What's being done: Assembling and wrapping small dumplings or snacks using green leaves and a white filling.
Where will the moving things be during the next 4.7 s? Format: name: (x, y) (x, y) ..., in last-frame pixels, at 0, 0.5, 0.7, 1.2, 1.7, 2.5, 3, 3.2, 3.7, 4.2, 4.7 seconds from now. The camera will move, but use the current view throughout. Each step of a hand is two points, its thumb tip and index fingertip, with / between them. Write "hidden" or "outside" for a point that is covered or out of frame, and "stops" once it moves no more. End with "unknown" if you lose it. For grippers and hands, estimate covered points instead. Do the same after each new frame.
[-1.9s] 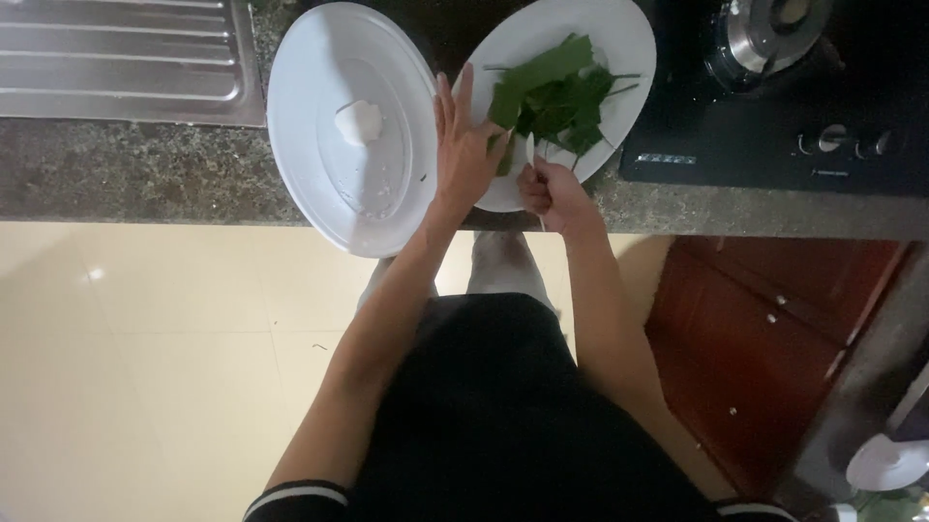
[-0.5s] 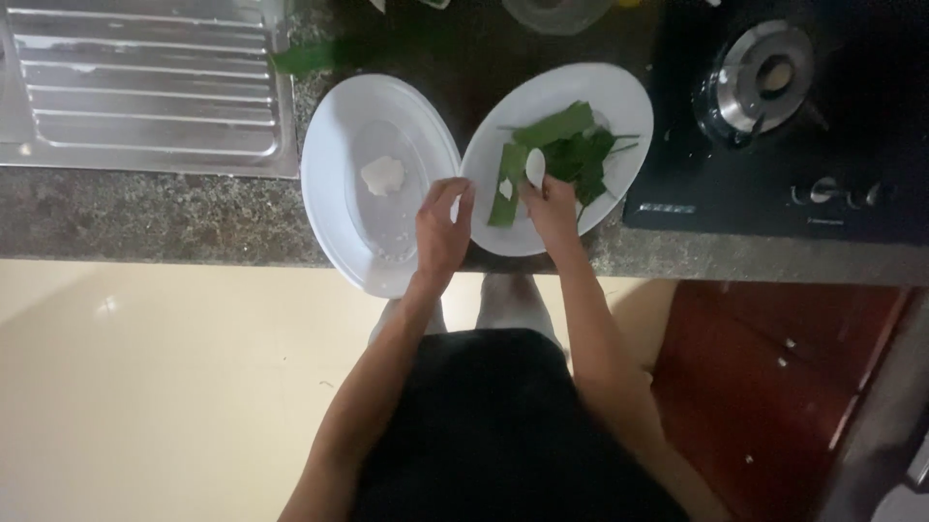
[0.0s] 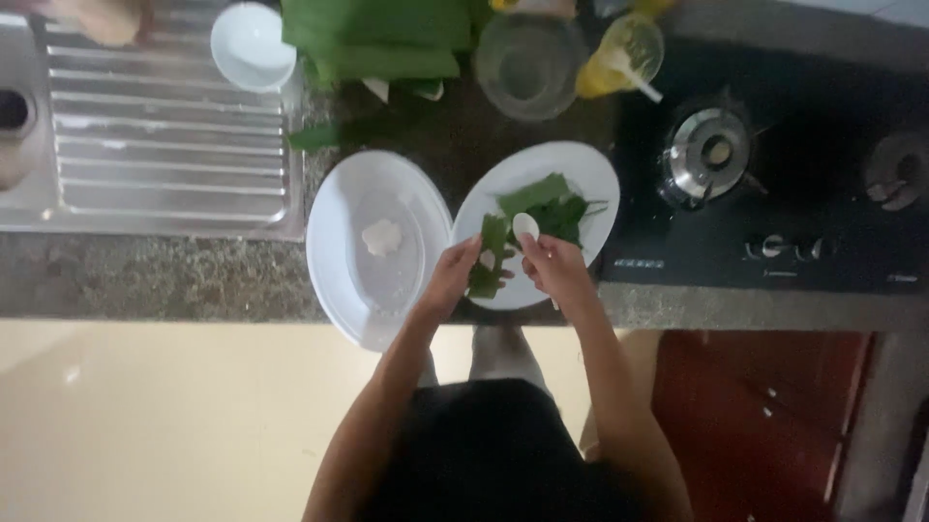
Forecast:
banana leaf wrapper: (489, 257) (459, 266) (457, 272) (460, 282) (460, 281) (535, 259) (535, 294) (539, 302) (536, 311) (541, 325) (535, 321)
long white plastic spoon: (636, 78) (636, 78) (640, 71) (637, 64) (644, 60) (618, 300) (613, 350) (618, 377) (622, 401) (623, 387) (619, 363)
small piece of white dough: (488, 260) (456, 266) (455, 272) (457, 282) (457, 281) (529, 248) (527, 276) (529, 284) (528, 291) (532, 304) (530, 301)
left hand: (490, 238)/(507, 234) (442, 245)/(468, 242) (440, 251)/(469, 248) (443, 261)/(471, 261) (444, 256)/(471, 255) (499, 219)/(538, 209) (491, 247)/(536, 234) (485, 260)/(544, 240) (481, 277)/(540, 254) (488, 294)/(544, 270) (485, 292)/(535, 266)
right hand: (523, 236)/(525, 258) (627, 126)/(664, 118) (646, 81)/(656, 74) (653, 63)/(651, 63) (666, 69)/(665, 66) (690, 327)/(674, 298) (684, 374)/(664, 347) (671, 394)/(664, 371) (675, 410)/(668, 395) (695, 406)/(682, 378) (705, 385)/(697, 357)

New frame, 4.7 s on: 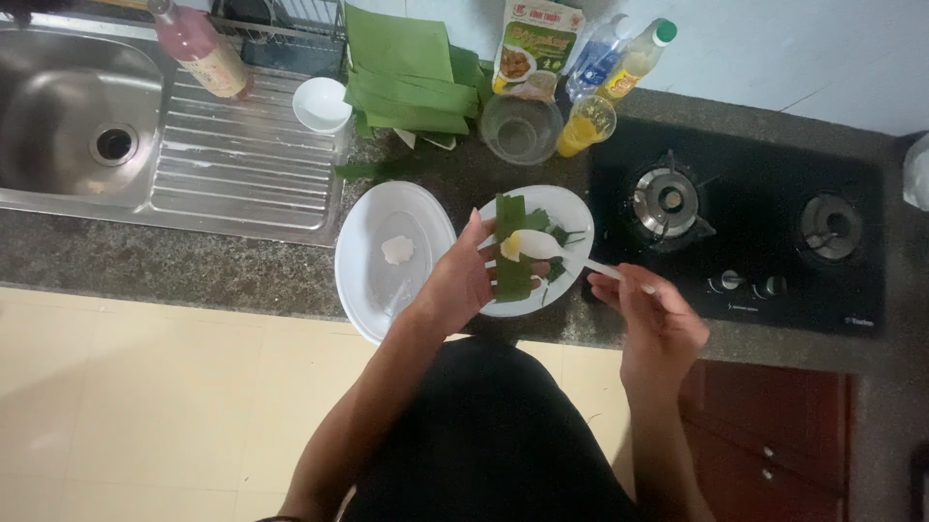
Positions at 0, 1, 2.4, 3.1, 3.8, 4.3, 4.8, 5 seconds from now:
banana leaf wrapper: (511, 248) (500, 263) (536, 280) (528, 289) (529, 291) (529, 293) (518, 282) (520, 282)
long white plastic spoon: (565, 255) (601, 134) stops
left hand: (475, 212)/(513, 220) (462, 227)/(500, 229) (529, 276)/(535, 249) (522, 287)/(531, 275) (525, 288)/(534, 285) (525, 285)/(533, 288) (514, 269)/(521, 259) (514, 273)/(520, 260)
right hand: (629, 282)/(624, 267) (616, 157)/(633, 167) (553, 280)/(537, 274) (544, 259)/(538, 254) (534, 257)/(537, 281) (543, 260)/(546, 280) (530, 317)/(526, 300) (526, 314)/(523, 307)

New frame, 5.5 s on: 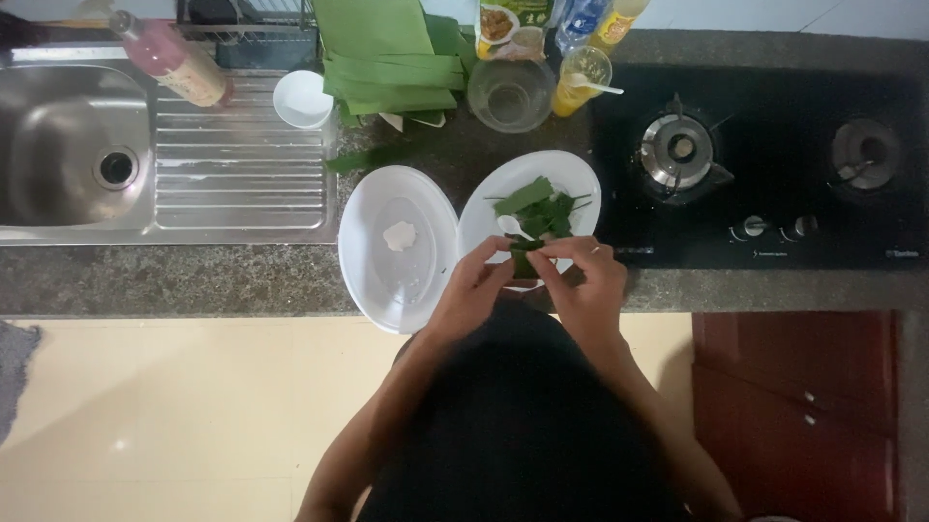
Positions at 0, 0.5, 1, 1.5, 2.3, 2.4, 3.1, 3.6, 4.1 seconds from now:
banana leaf wrapper: (525, 260) (531, 261) (525, 261) (516, 267) (430, 273) (396, 277) (403, 289) (386, 287) (416, 212)
long banana leaf strip: (366, 158) (366, 158) (366, 158) (366, 158) (366, 158) (366, 158) (366, 158) (390, 140) (439, 256)
left hand: (523, 261)/(536, 250) (520, 250)/(525, 254) (514, 251)/(519, 258) (503, 255)/(511, 263) (410, 265)/(417, 271) (384, 277)/(390, 274) (397, 283)/(396, 283) (381, 282)/(384, 282) (395, 201)/(419, 212)
right hand: (529, 255)/(537, 253) (545, 256)/(553, 243) (534, 268)/(534, 276) (511, 284)/(513, 291) (439, 304)/(444, 300) (425, 232)/(424, 229) (420, 155)/(424, 158) (413, 150)/(423, 159) (474, 295)/(466, 292)

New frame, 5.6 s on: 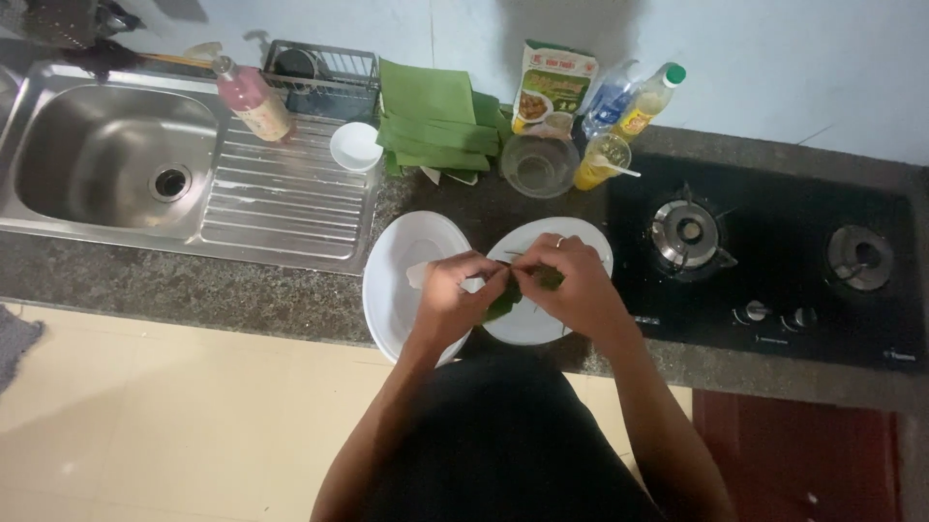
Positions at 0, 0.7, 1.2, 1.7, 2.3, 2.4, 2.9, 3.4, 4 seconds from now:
banana leaf wrapper: (502, 294) (469, 241) (408, 184) (459, 240) (556, 330) (560, 332) (545, 318) (534, 316) (529, 315)
long banana leaf strip: (502, 297) (478, 277) (450, 235) (408, 199) stops
thin banana leaf tie: hidden (552, 325) hidden hidden (586, 290) (583, 296) (527, 259) (515, 269) (510, 272)
left hand: (507, 269)/(509, 273) (454, 231)/(460, 228) (389, 183)/(397, 192) (458, 248)/(447, 234) (549, 330)/(559, 298) (556, 333)/(568, 306) (540, 307)/(546, 300) (528, 307)/(528, 297) (522, 304)/(524, 294)
right hand: (509, 273)/(514, 272) (610, 330)/(594, 326) (890, 435)/(887, 431) (677, 319)/(677, 317) (615, 268)/(606, 262) (610, 272)/(600, 265) (571, 322)/(575, 286) (530, 377)/(523, 367) (568, 336)/(564, 323)

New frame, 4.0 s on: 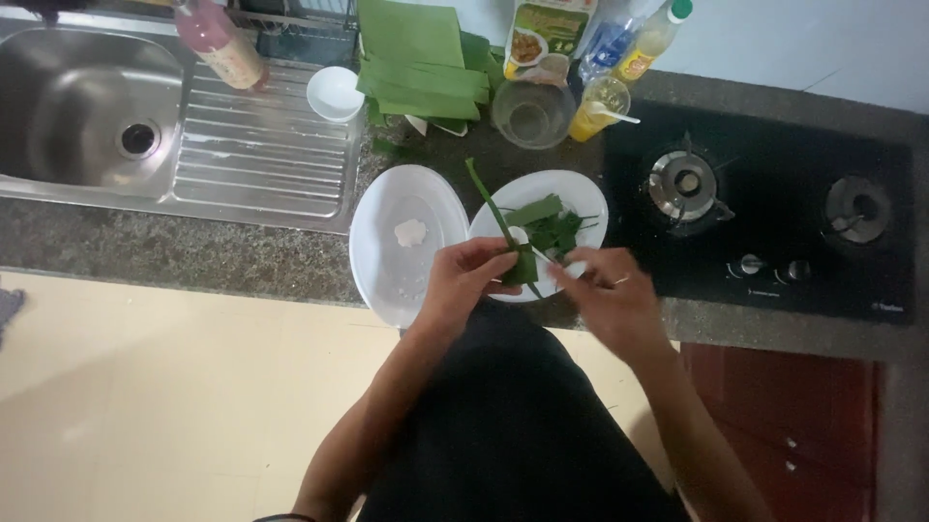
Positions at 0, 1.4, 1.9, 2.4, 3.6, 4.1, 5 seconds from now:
banana leaf wrapper: (520, 265) (514, 260) (518, 252) (514, 239) (521, 250) (514, 249) (510, 231)
thin banana leaf tie: (499, 220) (522, 244) (521, 238) (515, 231) (522, 244) (513, 239) (500, 221)
left hand: (512, 254)/(515, 243) (512, 250)/(516, 232) (507, 236)/(509, 220) (504, 231)/(505, 216) (506, 238)/(514, 232) (510, 228)/(509, 225) (496, 211)/(499, 211)
right hand: (561, 284)/(556, 271) (515, 248)/(516, 234) (532, 238)/(520, 236) (520, 241)/(521, 251) (523, 264)/(520, 275) (506, 261)/(505, 269) (508, 243)/(513, 246)

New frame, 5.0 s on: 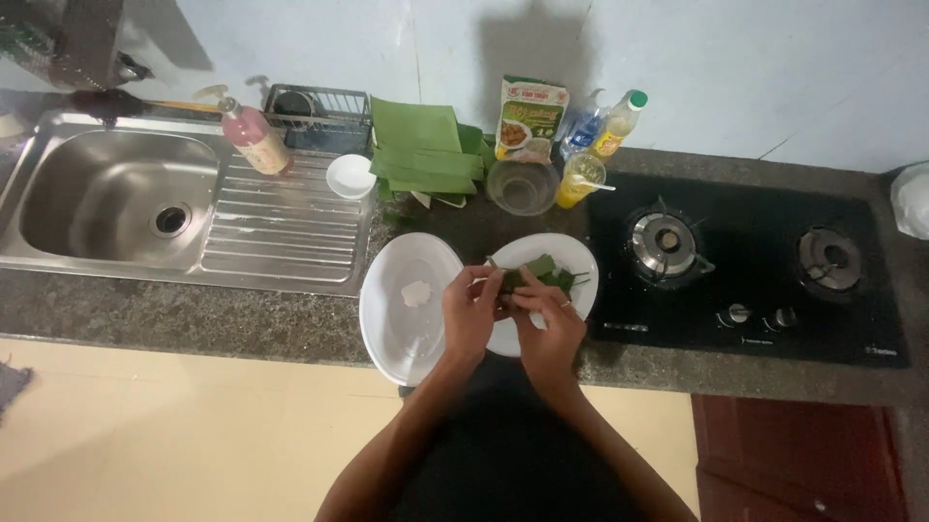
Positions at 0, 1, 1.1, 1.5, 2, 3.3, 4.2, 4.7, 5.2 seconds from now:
banana leaf wrapper: (509, 284) (505, 275) (504, 272) (497, 262) (501, 256) (502, 259) (501, 264) (504, 270) (505, 274)
thin banana leaf tie: (501, 276) (490, 269) (489, 266) (485, 252) (491, 246) (488, 252) (486, 256) (488, 263) (486, 268)
left hand: (496, 269)/(499, 269) (482, 264)/(489, 267) (478, 261)/(486, 264) (471, 249)/(478, 253) (481, 242)/(485, 245) (479, 247)/(484, 249) (472, 255)/(476, 256) (475, 262)/(479, 265) (474, 264)/(480, 267)
right hand: (508, 293)/(513, 296) (502, 291)/(511, 289) (501, 288)/(510, 287) (504, 281)/(514, 276) (503, 276)/(512, 270) (506, 289)/(514, 285) (527, 274)/(532, 277) (538, 269)/(546, 276) (535, 275)/(546, 275)

